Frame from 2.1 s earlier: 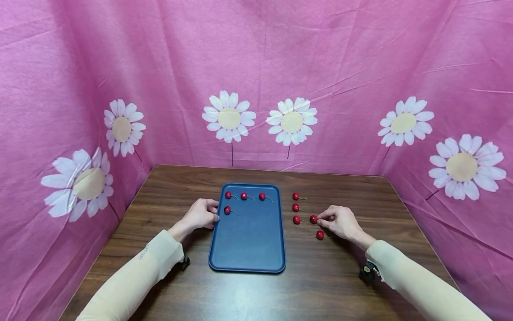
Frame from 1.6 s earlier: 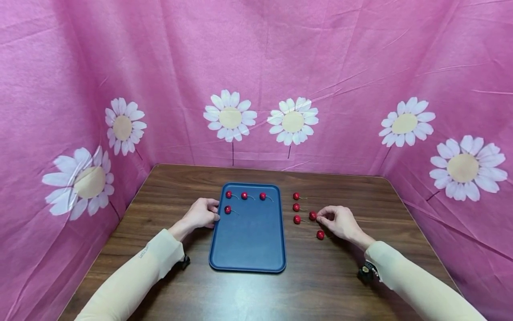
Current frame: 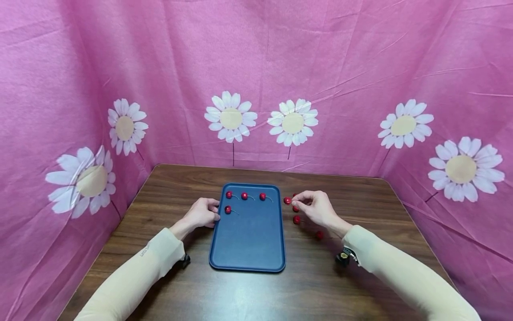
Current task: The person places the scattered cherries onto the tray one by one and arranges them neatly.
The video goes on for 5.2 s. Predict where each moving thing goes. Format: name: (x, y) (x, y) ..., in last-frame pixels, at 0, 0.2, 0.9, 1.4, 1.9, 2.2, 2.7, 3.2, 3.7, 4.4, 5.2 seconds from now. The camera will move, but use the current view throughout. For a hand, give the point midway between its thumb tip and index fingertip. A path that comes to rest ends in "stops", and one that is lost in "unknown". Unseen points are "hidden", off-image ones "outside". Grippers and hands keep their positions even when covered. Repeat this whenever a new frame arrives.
red cherry with stem: (287, 201) (277, 200) (250, 205) (245, 209) stops
right hand: (298, 205) (288, 204) (260, 208) (253, 211) (254, 213) (253, 213) (252, 214) (255, 212) (267, 204) (308, 210) (334, 236)

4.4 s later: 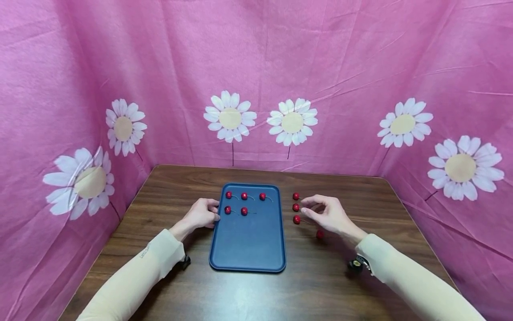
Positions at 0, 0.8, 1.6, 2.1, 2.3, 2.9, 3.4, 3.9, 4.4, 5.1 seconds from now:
red cherry with stem: (320, 235) (320, 235) (320, 234) (318, 235) (317, 234) (317, 230) (310, 220) (293, 207) (275, 207) (260, 211)
right hand: (308, 210) (335, 236) (332, 240) (329, 240) (328, 239) (330, 234) (320, 226) (303, 213) (285, 211) (269, 214)

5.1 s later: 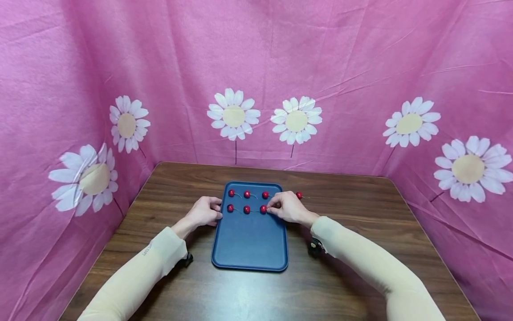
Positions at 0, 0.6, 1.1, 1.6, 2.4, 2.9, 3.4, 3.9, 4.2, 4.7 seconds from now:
right hand: (272, 212) (274, 214) (275, 213) (288, 199) (311, 195) (310, 198) (310, 199) (310, 198) (310, 198) (305, 197)

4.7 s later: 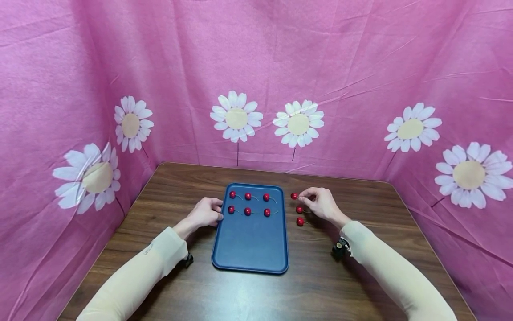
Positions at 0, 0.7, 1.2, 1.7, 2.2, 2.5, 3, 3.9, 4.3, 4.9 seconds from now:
red cherry with stem: (294, 196) (275, 200) (253, 213) (235, 226) (230, 231) stops
right hand: (306, 200) (286, 204) (263, 217) (245, 230) (239, 235) (238, 235) (237, 235) (248, 229) (274, 217) (305, 214)

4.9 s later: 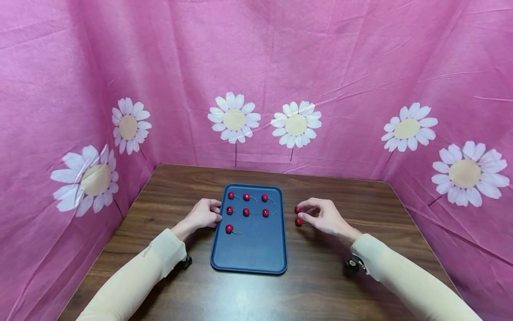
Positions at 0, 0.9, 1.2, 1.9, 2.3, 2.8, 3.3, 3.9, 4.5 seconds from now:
red cherry with stem: (298, 222) (299, 222) (298, 221) (297, 219) (297, 214) (287, 212) (268, 216) (250, 228) (247, 230)
right hand: (304, 214) (309, 225) (308, 225) (308, 223) (307, 218) (298, 217) (277, 221) (259, 231) (256, 235)

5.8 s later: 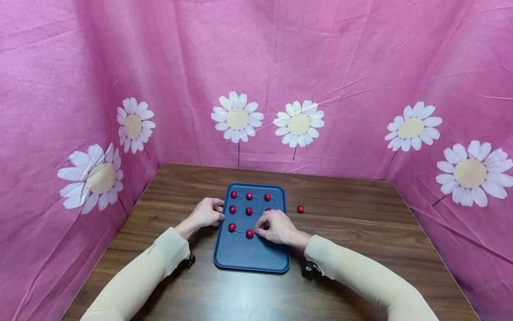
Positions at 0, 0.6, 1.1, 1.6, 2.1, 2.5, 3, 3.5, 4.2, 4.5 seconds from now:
red cherry with stem: (301, 209) (301, 209) (301, 209) (301, 209) (301, 209) (300, 209) (298, 208) (296, 207) (284, 221) (278, 225)
right hand: (260, 233) (276, 218) (298, 209) (311, 210) (311, 212) (310, 213) (310, 213) (306, 210) (294, 224) (288, 229)

